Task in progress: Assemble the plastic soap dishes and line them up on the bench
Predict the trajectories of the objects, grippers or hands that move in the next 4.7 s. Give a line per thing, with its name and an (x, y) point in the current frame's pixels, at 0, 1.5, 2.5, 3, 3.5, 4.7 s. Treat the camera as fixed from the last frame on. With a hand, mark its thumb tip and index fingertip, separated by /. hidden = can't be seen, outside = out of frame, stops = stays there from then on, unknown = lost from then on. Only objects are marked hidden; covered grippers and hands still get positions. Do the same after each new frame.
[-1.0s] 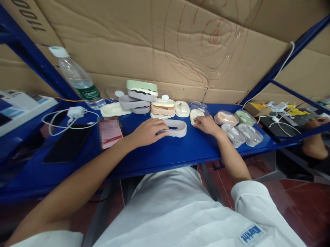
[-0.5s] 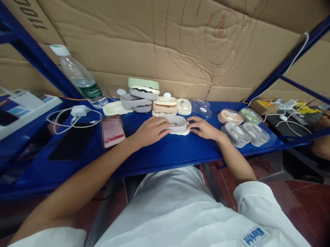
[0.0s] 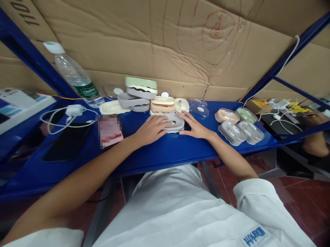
grey soap dish body: (173, 122) (174, 127) (172, 128) (182, 120) hidden (208, 104)
clear soap dish lid: (199, 108) (174, 124) (172, 126) (182, 117) hidden (209, 101)
cream soap dish base: (163, 100) (163, 100) (163, 100) (163, 100) (163, 100) (171, 119)
left hand: (167, 130)/(171, 125) (169, 136)/(169, 114) (168, 138)/(167, 120) (167, 135)/(168, 115) (166, 134)/(169, 127) (164, 125)/(165, 122)
right hand: (180, 135)/(176, 115) (178, 133)/(170, 124) (194, 112)/(198, 104) (185, 128)/(182, 112) unknown

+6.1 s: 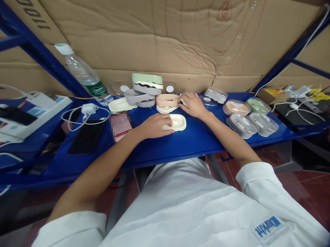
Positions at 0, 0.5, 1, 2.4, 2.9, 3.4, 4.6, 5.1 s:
pink soap dish body: (168, 101) (170, 111) (171, 123) (172, 118) (172, 119) (172, 119) hidden (230, 96)
green soap dish body: (147, 79) (147, 79) (147, 79) (147, 79) (147, 79) (147, 79) (147, 79) (163, 90)
cream soap dish base: (148, 85) (148, 85) (148, 85) (148, 85) (148, 85) (148, 85) (148, 85) (160, 95)
clear soap dish lid: (208, 100) (208, 100) (208, 100) (181, 108) (172, 115) (172, 116) hidden (230, 94)
left hand: (173, 131)/(171, 128) (169, 129)/(175, 108) (169, 130)/(174, 122) (171, 130)/(166, 100) (171, 130)/(169, 107) (170, 130)/(169, 107) (171, 128)/(172, 119) (169, 124)/(171, 110)
right hand: (179, 105)/(178, 101) (181, 118)/(177, 116) (178, 130)/(172, 123) (184, 118)/(183, 108) (181, 127)/(175, 114) (179, 131)/(174, 114) unknown

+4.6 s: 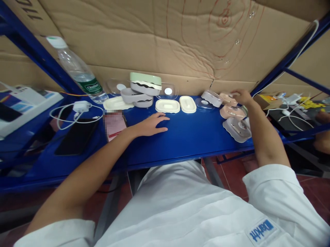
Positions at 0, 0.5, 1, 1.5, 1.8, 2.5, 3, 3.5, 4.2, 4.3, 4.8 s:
grey soap dish body: (212, 99) (212, 99) (212, 99) (212, 99) (212, 99) (211, 98) (207, 99) (202, 98) (204, 99) (204, 99) (201, 97)
clear soap dish lid: (212, 96) (212, 96) (212, 96) (212, 96) (212, 96) (211, 95) (207, 97) (202, 96) (204, 97) (204, 97) (201, 95)
cream soap dish base: (168, 106) (170, 109) (168, 122) (172, 128) stops
green soap dish body: (145, 78) (161, 91) (168, 107) stops
cream soap dish base: (146, 85) (158, 96) (164, 113) (174, 117) stops
grey soap dish body: (145, 90) (150, 93) (150, 104) stops
left hand: (169, 129)/(170, 120) (167, 125)/(169, 112) (166, 126)/(168, 121) (170, 139)/(172, 133) (172, 137)/(174, 128) (171, 134)/(173, 123) (171, 135)/(173, 123) (171, 136)/(173, 124) (170, 138)/(174, 125) (171, 138)/(174, 122) (172, 134)/(174, 122)

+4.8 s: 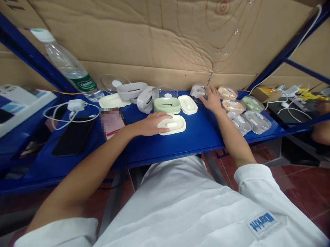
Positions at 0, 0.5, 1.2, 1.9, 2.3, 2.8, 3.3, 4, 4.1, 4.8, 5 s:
clear soap dish lid: (200, 90) (198, 91) (202, 91) (202, 91) (202, 91) (200, 92) (192, 95) (171, 112) (170, 112) stops
cream soap dish base: (172, 124) (172, 125) (174, 123) (166, 129) (171, 130) (175, 131) (175, 131) (174, 128) stops
green soap dish body: (167, 105) (167, 105) (173, 104) (172, 120) (169, 121) (171, 120) (171, 121) (170, 120) stops
left hand: (172, 130)/(173, 118) (169, 140)/(174, 120) (169, 134)/(169, 113) (170, 135)/(172, 108) (168, 132)/(171, 113) (169, 130)/(170, 109) (170, 130)/(170, 109) (170, 129)/(166, 101) (169, 129)/(170, 107) stops
right hand: (200, 96)/(205, 86) (199, 95)/(202, 87) (183, 103)/(181, 105) (172, 129)/(168, 124) (173, 121)/(167, 117) (202, 90)/(201, 88) (195, 95)/(196, 89) (179, 117)/(177, 107) (178, 121)/(175, 109) (170, 129)/(162, 113) (179, 113)/(173, 102)

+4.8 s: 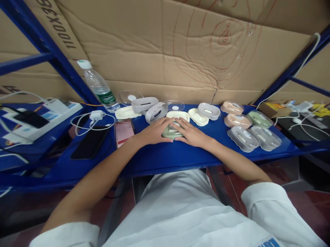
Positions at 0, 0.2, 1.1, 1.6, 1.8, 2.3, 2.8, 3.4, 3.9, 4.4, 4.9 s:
grey soap dish body: (209, 111) (209, 111) (209, 111) (209, 111) (209, 111) (209, 111) (209, 111) (209, 111) (179, 119) (182, 118) (182, 118)
clear soap dish lid: (173, 128) (175, 127) (174, 130) (176, 132) (176, 132) (179, 129) (177, 122) (207, 107) stops
green soap dish body: (172, 132) (175, 131) (174, 133) (176, 135) (176, 135) (179, 133) (177, 126) (206, 109) stops
cream soap dish base: (178, 115) (178, 115) (178, 115) (178, 115) (178, 115) (178, 115) (171, 121) (166, 127) stops
clear soap dish lid: hidden hidden (206, 112) (203, 114) (203, 113) (194, 112) (191, 110) stops
left hand: (174, 142)/(176, 119) (173, 142)/(175, 121) (171, 145)/(175, 124) (172, 145)/(177, 124) (174, 145)/(178, 124) (177, 145)/(181, 121) (178, 137)/(176, 111) (170, 130)/(169, 125) (169, 134)/(170, 129) stops
right hand: (175, 141)/(169, 125) (184, 126)/(179, 115) (205, 106)/(206, 105) (202, 108)/(201, 108) (201, 109)/(203, 108) (197, 111)/(195, 109) (180, 137)/(175, 118) (204, 110)/(212, 106) (181, 126)/(180, 115) (181, 124)/(179, 120) (181, 125)/(179, 121)

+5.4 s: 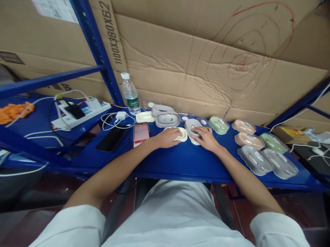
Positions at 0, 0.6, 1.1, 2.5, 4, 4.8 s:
grey soap dish body: (194, 128) (199, 122) (200, 121) (206, 121) stops
grey soap dish body: (168, 120) (168, 120) (168, 120) (178, 131) stops
clear soap dish lid: (185, 118) (185, 118) (185, 118) (185, 118) (184, 110) (180, 130)
left hand: (180, 141)/(183, 138) (180, 147)/(184, 142) (181, 146)/(184, 142) (178, 143)/(184, 135) (176, 141)/(178, 120) (178, 142)/(179, 121)
right hand: (192, 135)/(190, 131) (201, 127)/(199, 123) (208, 126)/(202, 123) (186, 145)/(183, 135) (185, 110)/(185, 109) (180, 134)/(183, 126)

